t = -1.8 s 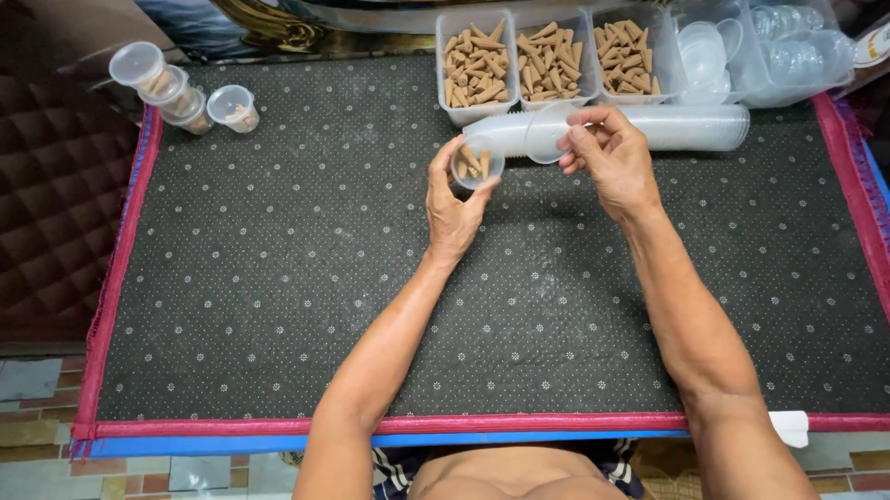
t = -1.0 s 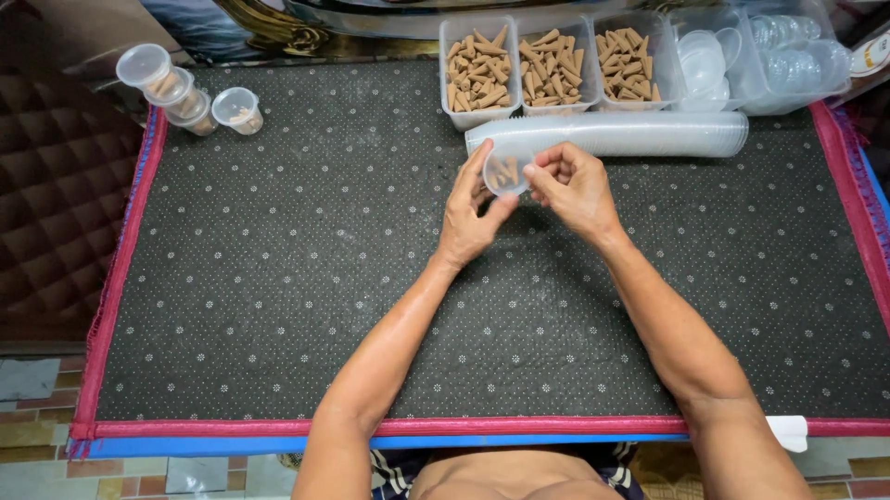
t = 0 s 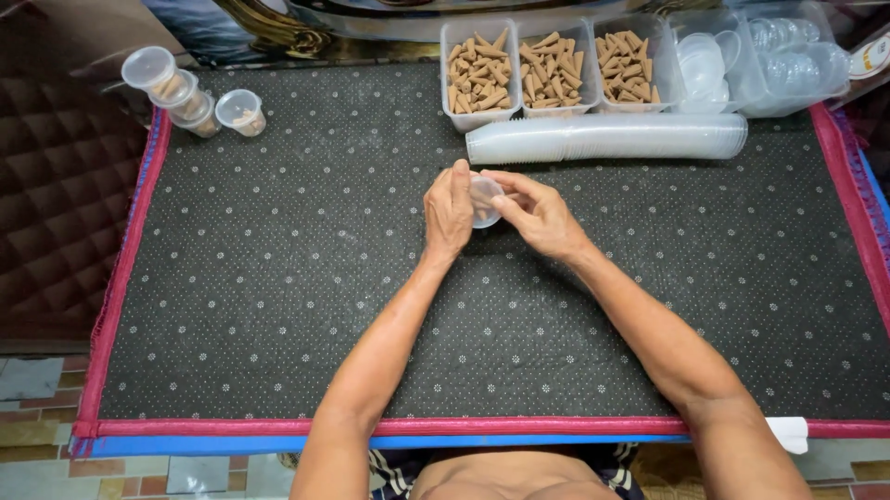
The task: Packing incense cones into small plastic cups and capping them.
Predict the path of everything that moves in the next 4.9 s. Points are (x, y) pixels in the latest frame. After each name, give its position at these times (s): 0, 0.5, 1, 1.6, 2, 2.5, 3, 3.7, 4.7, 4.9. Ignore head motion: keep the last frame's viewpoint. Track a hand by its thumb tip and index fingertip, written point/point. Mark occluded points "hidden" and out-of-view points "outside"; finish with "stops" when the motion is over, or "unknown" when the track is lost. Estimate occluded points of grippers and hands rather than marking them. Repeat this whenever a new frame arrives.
clear plastic cup with incense cones: (481, 201) (495, 192) (503, 182) (504, 170) stops
round clear plastic lid: (480, 200) (495, 189) (504, 179) (504, 167) stops
left hand: (457, 162)/(480, 180) (491, 170)/(495, 159) (495, 175)/(480, 162) (494, 173)/(480, 148) stops
right hand: (491, 199)/(480, 170) (505, 186)/(507, 168) (501, 189)/(523, 163) (505, 179)/(527, 151) (501, 189)/(522, 153) (512, 173)/(519, 147) (512, 181)/(524, 154) (517, 170)/(524, 150) (511, 179)/(525, 149) (521, 164)/(524, 144)

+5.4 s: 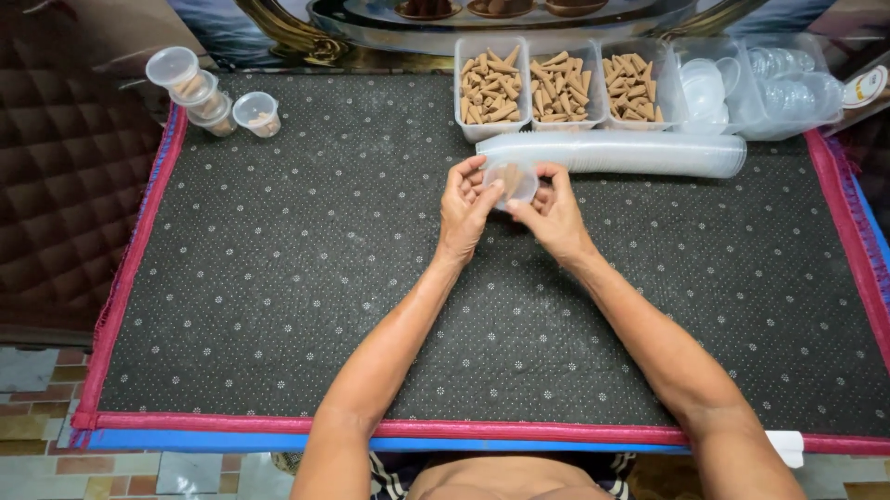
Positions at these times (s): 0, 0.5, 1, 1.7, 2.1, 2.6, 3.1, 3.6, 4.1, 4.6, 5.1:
right hand: (508, 206)/(530, 169) (533, 177)/(535, 152) (516, 192)/(528, 165) (532, 175)/(532, 156) (515, 192)/(534, 161) (531, 182)/(534, 160) (506, 206)/(529, 168) (539, 174)/(538, 151) (514, 198)/(532, 165) (529, 178)/(536, 153) (522, 185)/(532, 158)

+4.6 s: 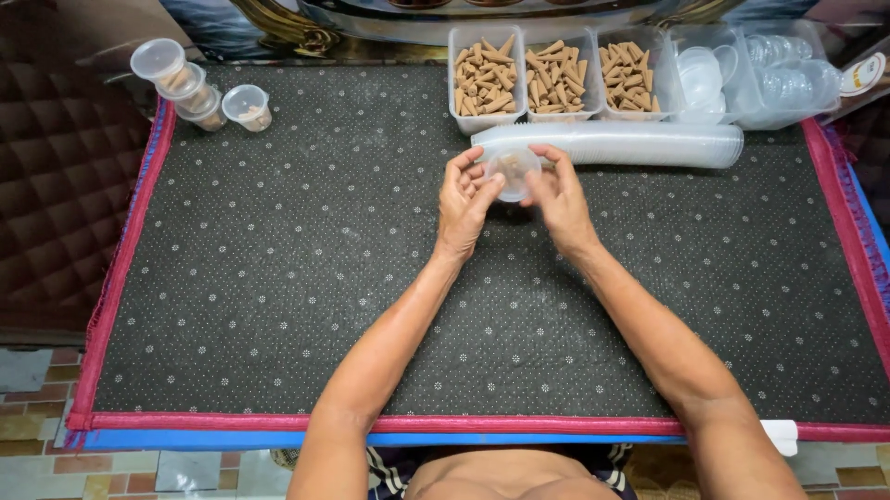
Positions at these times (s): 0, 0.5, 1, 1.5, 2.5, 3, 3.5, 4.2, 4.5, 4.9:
clear plastic cup with incense cones: (512, 175) (508, 175) (509, 174) (513, 171) (510, 175) (505, 187) (504, 187) (312, 154) (230, 106) (213, 89)
round clear plastic lid: (512, 172) (508, 172) (509, 173) (513, 169) (510, 170) (506, 183) (504, 184) (310, 150) (227, 103) (210, 84)
left hand: (504, 175)/(479, 148) (500, 174)/(476, 145) (501, 175)/(477, 147) (505, 175)/(480, 148) (524, 202)/(497, 154) (507, 213)/(491, 178) (504, 212)/(491, 183) (322, 177)/(308, 158) (249, 133)/(215, 113) (233, 117)/(200, 101)
right hand: (526, 170)/(533, 145) (519, 177)/(529, 149) (512, 192)/(532, 159) (538, 162)/(534, 146) (508, 197)/(520, 158) (504, 210)/(512, 179) (503, 211)/(510, 181) (327, 174)/(327, 149) (247, 127)/(240, 99) (235, 108)/(233, 80)

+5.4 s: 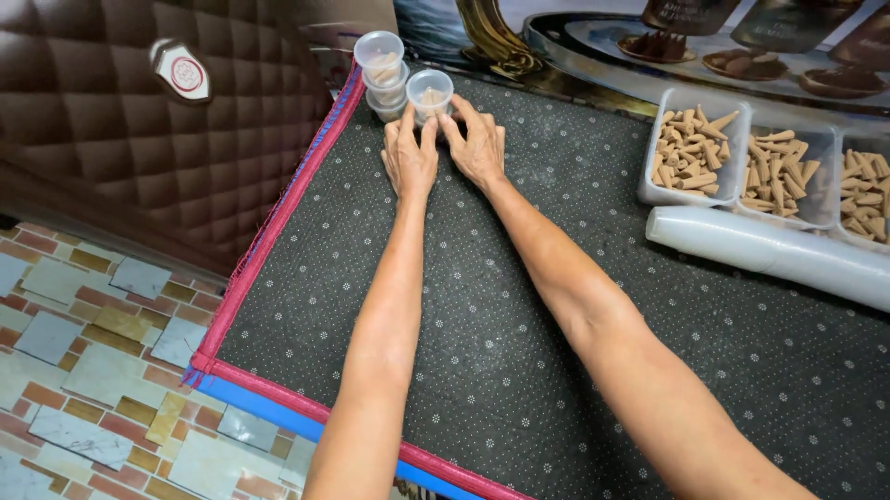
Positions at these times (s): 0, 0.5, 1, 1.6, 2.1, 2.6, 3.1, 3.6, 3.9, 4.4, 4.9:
small clear plastic cup: hidden hidden hidden hidden hidden hidden (680, 239) (654, 232) (633, 236) (688, 277) (682, 280)
left hand: (433, 123)/(412, 100) (425, 144)/(411, 129) (555, 217)/(556, 207) (675, 296)/(677, 285) (671, 304)/(673, 291) (673, 305)/(675, 292) (674, 272)/(680, 216) (655, 257)/(655, 213) (632, 264)/(615, 215) (664, 294)/(678, 247) (670, 313)/(668, 253)
right hand: (443, 117)/(447, 94) (462, 175)/(463, 145) (577, 258)/(574, 241) (684, 301)/(686, 291) (689, 310)/(691, 303) (692, 309)/(694, 302) (677, 295)/(711, 253) (676, 285)/(706, 244) (675, 288)/(710, 251) (684, 301)/(722, 259) (674, 304)/(710, 259)

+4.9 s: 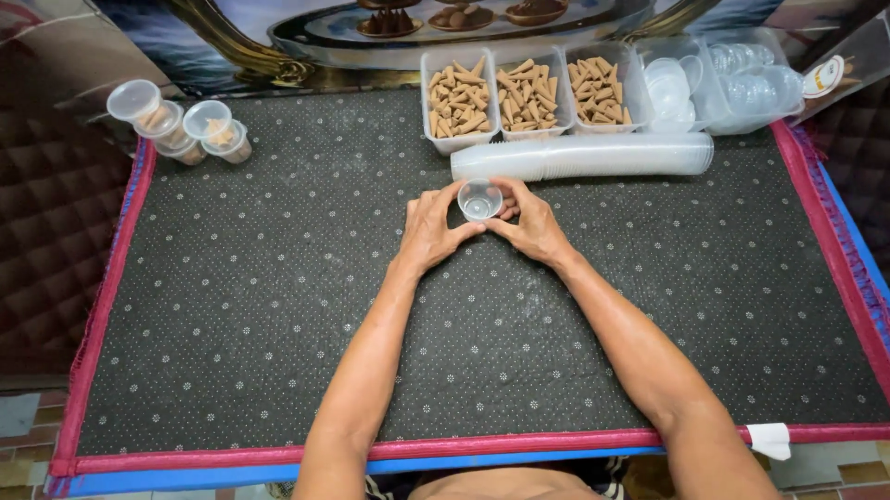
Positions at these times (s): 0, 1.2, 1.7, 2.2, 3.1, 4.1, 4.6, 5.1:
brown incense cone: hidden hidden hidden hidden (600, 81) (475, 213) stops
right hand: (482, 224)/(492, 176) (621, 97)/(607, 78) (619, 97)/(617, 76) (620, 99)/(616, 85) (603, 97)/(599, 85) (497, 201)/(491, 182) (504, 172)/(507, 162) (522, 95)/(522, 91)

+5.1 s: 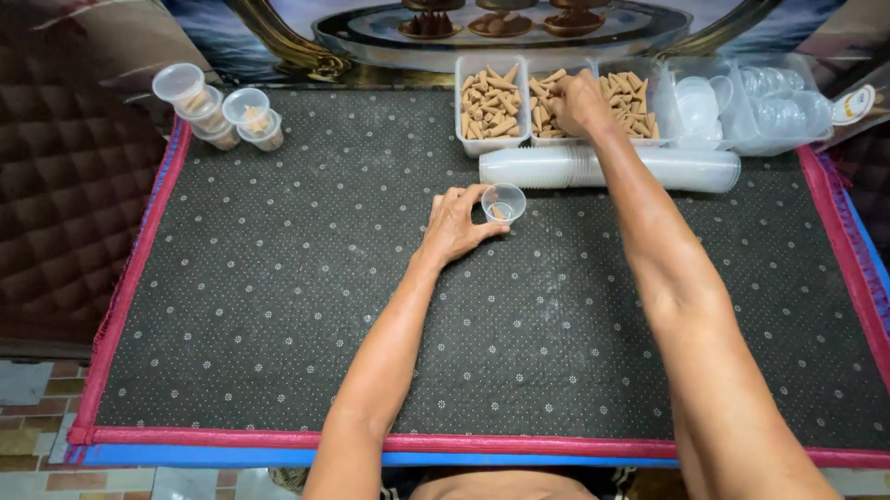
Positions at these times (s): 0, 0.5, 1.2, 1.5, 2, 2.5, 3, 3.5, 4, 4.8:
small clear plastic cup: (503, 204) (502, 205) (503, 206) (502, 206) (501, 207) (501, 205) (502, 204) (499, 206) (495, 209) (465, 194)
brown incense cone: hidden (566, 96) (501, 210) stops
left hand: (507, 232)/(493, 190) (507, 235)/(495, 192) (508, 237)/(494, 194) (508, 237)/(492, 185) (509, 236)/(493, 192) (506, 235)/(494, 191) (508, 236)/(495, 190) (508, 237)/(492, 193) (495, 239)/(487, 186) (477, 218)/(454, 177)
right hand: (552, 103)/(552, 100) (573, 107)/(562, 93) (529, 201)/(520, 184) (524, 215)/(525, 186) (523, 213)/(521, 186) (572, 105)/(573, 104) (570, 121)/(566, 108) (504, 209)/(501, 201) (519, 215)/(513, 192) (501, 123)/(510, 112)

